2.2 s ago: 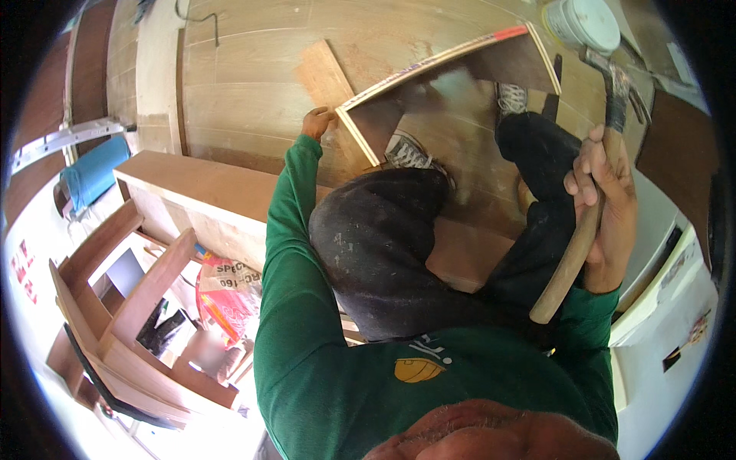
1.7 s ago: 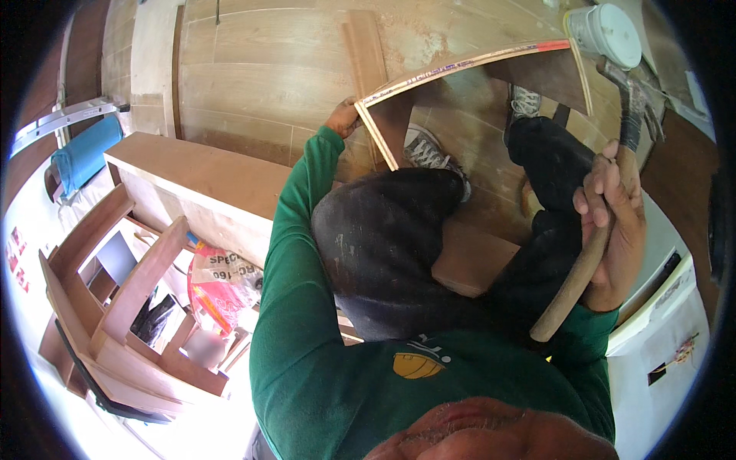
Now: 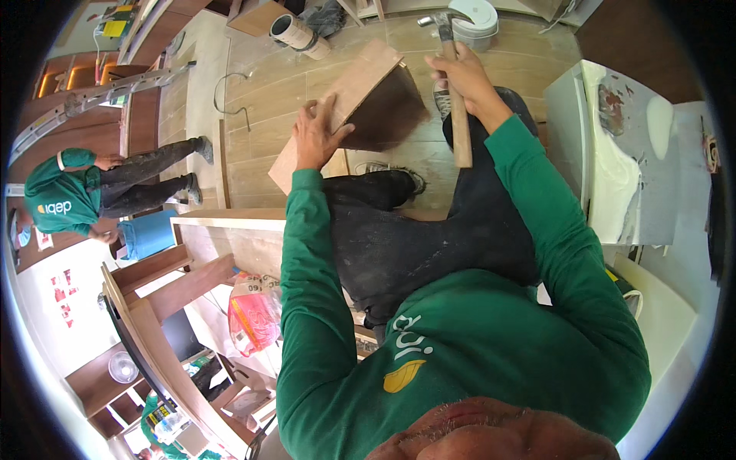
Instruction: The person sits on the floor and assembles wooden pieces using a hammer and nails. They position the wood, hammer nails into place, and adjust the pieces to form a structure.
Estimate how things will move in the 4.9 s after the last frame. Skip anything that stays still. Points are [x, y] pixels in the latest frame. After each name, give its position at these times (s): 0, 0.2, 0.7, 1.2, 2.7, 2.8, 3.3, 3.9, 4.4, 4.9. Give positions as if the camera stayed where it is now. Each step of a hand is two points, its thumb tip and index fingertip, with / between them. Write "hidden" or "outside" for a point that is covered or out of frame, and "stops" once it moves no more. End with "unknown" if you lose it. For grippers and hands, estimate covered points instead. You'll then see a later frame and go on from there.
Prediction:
claw hammer with wooden handle: [453, 80] [430, 63] [429, 144] [421, 154] [429, 146] [427, 147] [427, 153] [427, 139] stops
shorter plywood plank: [339, 106] [341, 101] [340, 108] [333, 111] [332, 117] [332, 117] [324, 124] [326, 118] [322, 120] [321, 122]
left hand: [356, 126]/[330, 94] [336, 136]/[313, 100] [319, 122]/[329, 84] [336, 126]/[340, 125] [324, 128]/[318, 124] [325, 128]/[320, 124] [365, 158]/[371, 161] stops
right hand: [426, 58]/[435, 55] [401, 43]/[413, 31] [408, 124]/[419, 115] [395, 137]/[405, 128] [400, 139]/[409, 135] [398, 137]/[407, 136] [399, 141]/[408, 144] [399, 124]/[406, 124] stops

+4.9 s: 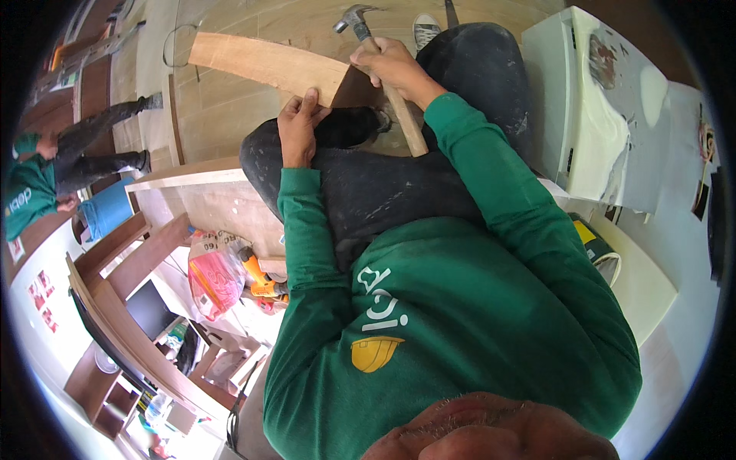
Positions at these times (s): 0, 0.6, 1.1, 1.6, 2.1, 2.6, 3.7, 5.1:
claw hammer with wooden handle: [383, 74] [381, 77] [371, 87] [366, 88] [380, 79] [387, 74] [377, 70] [385, 78]
three-sided plywood drawer frame: [351, 90] [351, 90] [351, 90] [351, 90] [351, 90] [351, 90] [322, 74] [332, 84]
shorter plywood plank: [270, 63] [267, 66] [257, 80] [257, 84] [268, 68] [278, 62] [237, 126] [237, 126]
longer plywood plank: [290, 42] [290, 42] [290, 42] [290, 42] [290, 42] [290, 42] [300, 81] [253, 65]
left hand: [311, 90]/[318, 97] [308, 92]/[314, 102] [305, 102]/[311, 100] [305, 105]/[310, 105] [315, 92]/[318, 89] [312, 86]/[312, 84] [304, 104]/[283, 105] [253, 77]/[263, 78]
right hand: [352, 58]/[359, 59] [351, 63]/[358, 62] [344, 74]/[351, 70] [340, 77]/[349, 70] [339, 72]/[354, 60] [346, 69]/[361, 57] [359, 67]/[371, 64] [350, 60]/[360, 63]

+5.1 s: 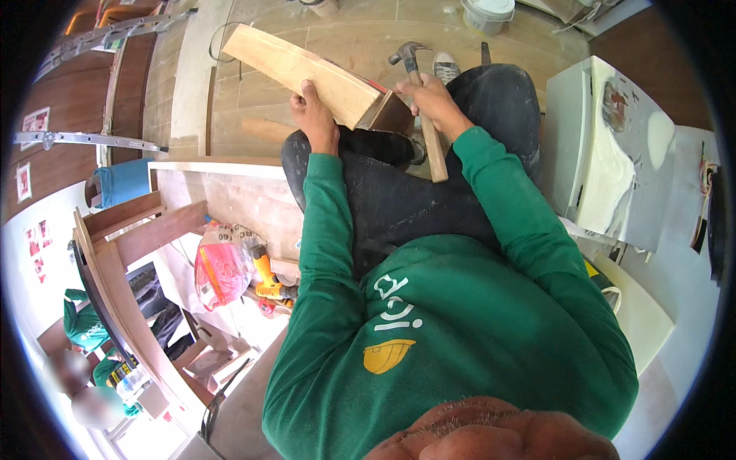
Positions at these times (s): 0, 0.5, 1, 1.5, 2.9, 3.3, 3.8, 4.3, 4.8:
claw hammer with wooden handle: [423, 106] [419, 107] [418, 107] [418, 106] [442, 77] [439, 77] [412, 75] [450, 46] [488, 39]
three-sided plywood drawer frame: [374, 103] [387, 117] [387, 117] [387, 117] [387, 117] [387, 117] [387, 117] [387, 117] [389, 51]
longer plywood plank: [302, 72] [315, 79] [316, 78] [318, 79] [244, 40] [319, 82] [319, 79] [389, 44] [463, 12]
left hand: [305, 82]/[312, 85] [321, 85]/[326, 91] [345, 106]/[352, 112] [351, 113]/[356, 120] [216, 52]/[223, 57] [297, 40]/[274, 53] [295, 43]/[273, 58] outside [434, 53]/[426, 46]
right hand: [395, 84]/[402, 89] [386, 92]/[400, 88] [386, 91]/[399, 88] [392, 86]/[399, 89] [425, 48]/[431, 49] [420, 47]/[426, 53] [393, 52]/[400, 53] [417, 38]/[420, 39] [481, 7]/[479, 17]

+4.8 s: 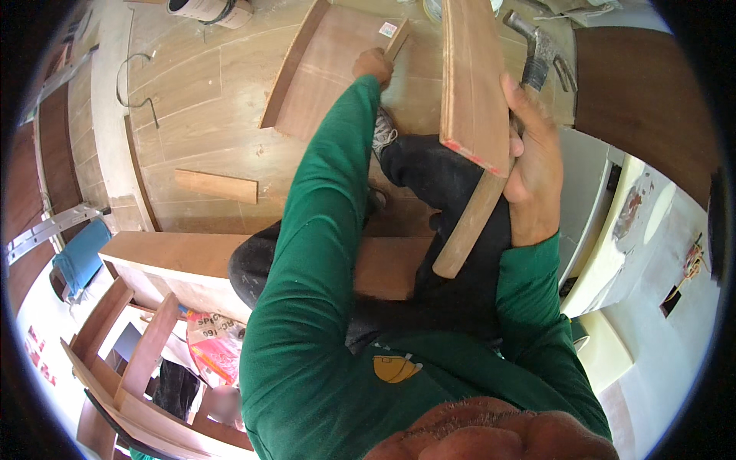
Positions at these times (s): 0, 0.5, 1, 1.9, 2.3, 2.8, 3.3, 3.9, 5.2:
claw hammer with wooden handle: [512, 144] [477, 142] [397, 139] [393, 139] [392, 141] [391, 138] [398, 153] [397, 205] [401, 198]
three-sided plywood drawer frame: [333, 67] [294, 83] [341, 191] [360, 207] stops
longer plywood plank: [474, 75] [407, 88] [319, 109] [326, 107] [315, 100] [320, 111] [315, 110] [312, 88] [322, 119]
left hand: [393, 62]/[381, 51] [335, 142]/[331, 131] [339, 189]/[332, 172] [323, 177]/[323, 162] [340, 188]/[323, 174] [336, 189]/[325, 180] [308, 183]/[289, 158] [325, 144]/[321, 128] [315, 159]/[317, 158]
right hand: [512, 79]/[501, 89] [448, 91]/[444, 80] [354, 121]/[363, 105] [349, 121]/[367, 107] [348, 120]/[362, 108] [347, 119]/[361, 104] [361, 135]/[370, 123] [369, 179]/[375, 166] [373, 177]/[379, 167]

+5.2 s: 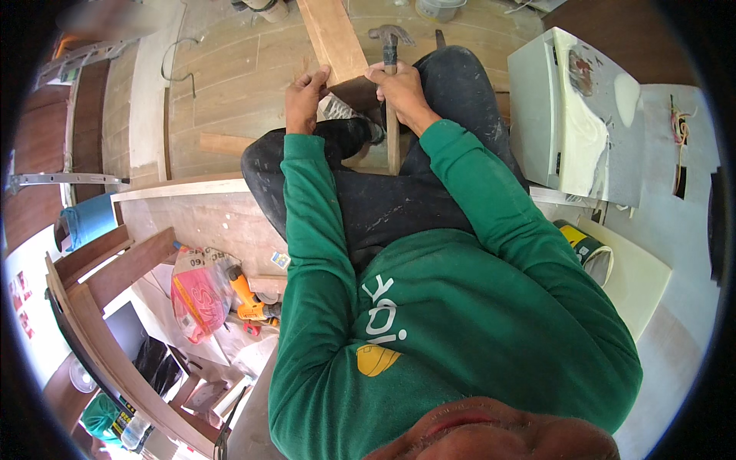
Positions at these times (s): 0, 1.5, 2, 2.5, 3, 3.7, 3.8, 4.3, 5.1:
claw hammer with wooden handle: [391, 94] [399, 92] [391, 100] [408, 88] [407, 89] [406, 90] [405, 90] [398, 92] [416, 82]
longer plywood plank: [333, 37] [331, 16] [325, 18] [338, 15] [336, 13] [344, 24] [342, 27] [338, 38] [331, 29]
left hand: [326, 68]/[327, 75] [324, 28]/[308, 30] [319, 29]/[317, 26] [335, 22]/[330, 11] [334, 21]/[330, 11] [339, 37]/[325, 30] [337, 44]/[322, 35] [310, 100]/[296, 88] [354, 84]/[352, 68]
right hand: [367, 72]/[372, 71] [376, 73]/[379, 72] [367, 77]/[370, 77] [385, 72]/[387, 71] [384, 70]/[390, 69] [381, 70]/[383, 68] [380, 70]/[382, 68] [372, 70]/[377, 69] [404, 42]/[402, 47]

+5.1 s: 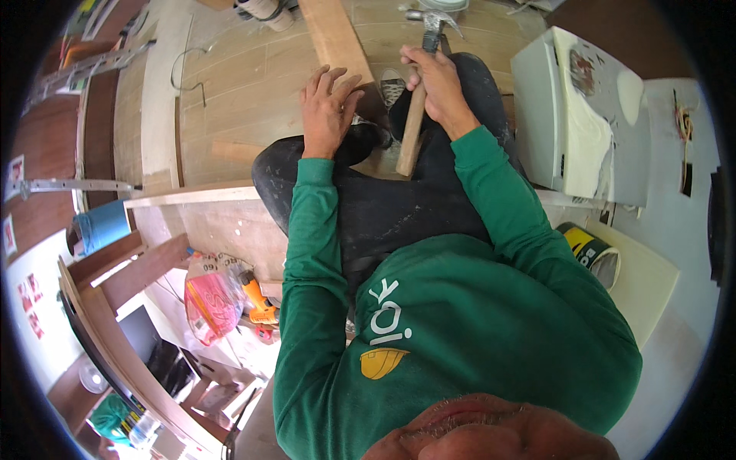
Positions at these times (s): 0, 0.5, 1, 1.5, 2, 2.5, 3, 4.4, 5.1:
claw hammer with wooden handle: [421, 90] [415, 93] [410, 93] [477, 72] [495, 43] [492, 40] [492, 43] [513, 71] [503, 89]
longer plywood plank: [336, 39] [334, 26] [333, 23] [336, 50] [336, 50] [336, 50] [336, 50] [336, 50] [335, 33]
left hand: [360, 93]/[357, 77] [356, 93]/[362, 83] [361, 94]/[362, 85] [223, 256]/[219, 253] [302, 331]/[302, 328] [317, 332]/[315, 329] [322, 325]/[318, 323] [294, 115]/[295, 108] [353, 61]/[352, 59]
right hand: [407, 50]/[405, 55] [399, 55]/[399, 61] [397, 54]/[395, 60] [456, 29]/[436, 25] [479, 14]/[462, 12] [470, 13]/[451, 13] [471, 13]/[452, 14] [493, 67]/[488, 60] [489, 84]/[489, 79]

